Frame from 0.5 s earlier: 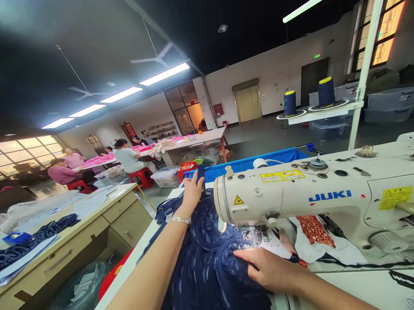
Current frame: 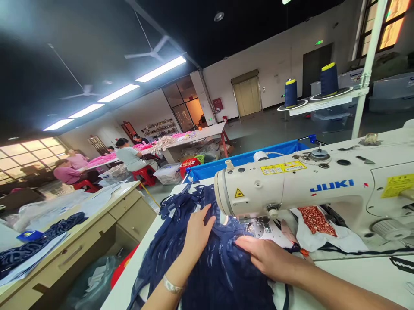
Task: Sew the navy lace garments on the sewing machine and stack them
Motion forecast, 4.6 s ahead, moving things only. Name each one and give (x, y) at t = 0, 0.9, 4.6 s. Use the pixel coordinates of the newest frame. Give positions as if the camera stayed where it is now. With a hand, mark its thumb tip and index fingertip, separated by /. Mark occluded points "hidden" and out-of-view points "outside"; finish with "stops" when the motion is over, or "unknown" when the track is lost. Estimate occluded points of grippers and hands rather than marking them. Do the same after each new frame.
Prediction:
navy lace garment: (228, 267) (242, 266) (253, 267)
left hand: (213, 217)/(211, 205) (228, 212)/(232, 207) (242, 241)/(247, 233)
right hand: (258, 260)/(242, 258) (261, 250)/(255, 253) unknown

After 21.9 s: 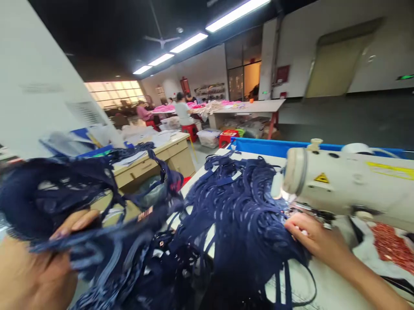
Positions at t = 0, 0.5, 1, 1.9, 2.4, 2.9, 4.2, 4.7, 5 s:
navy lace garment: hidden (259, 229) (278, 244) (273, 234) (279, 241) (282, 242) (278, 241) (279, 240) (282, 242)

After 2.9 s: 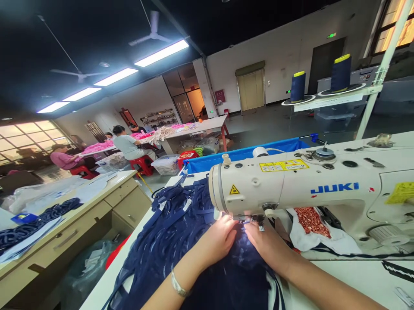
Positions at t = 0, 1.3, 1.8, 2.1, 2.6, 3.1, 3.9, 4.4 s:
right hand: (252, 230)/(247, 233) (251, 240)/(250, 242) (254, 247)/(246, 244) (255, 251)/(244, 246) (257, 245)/(246, 244) (259, 240)/(248, 235) (256, 238)/(247, 231) (256, 240)/(248, 233)

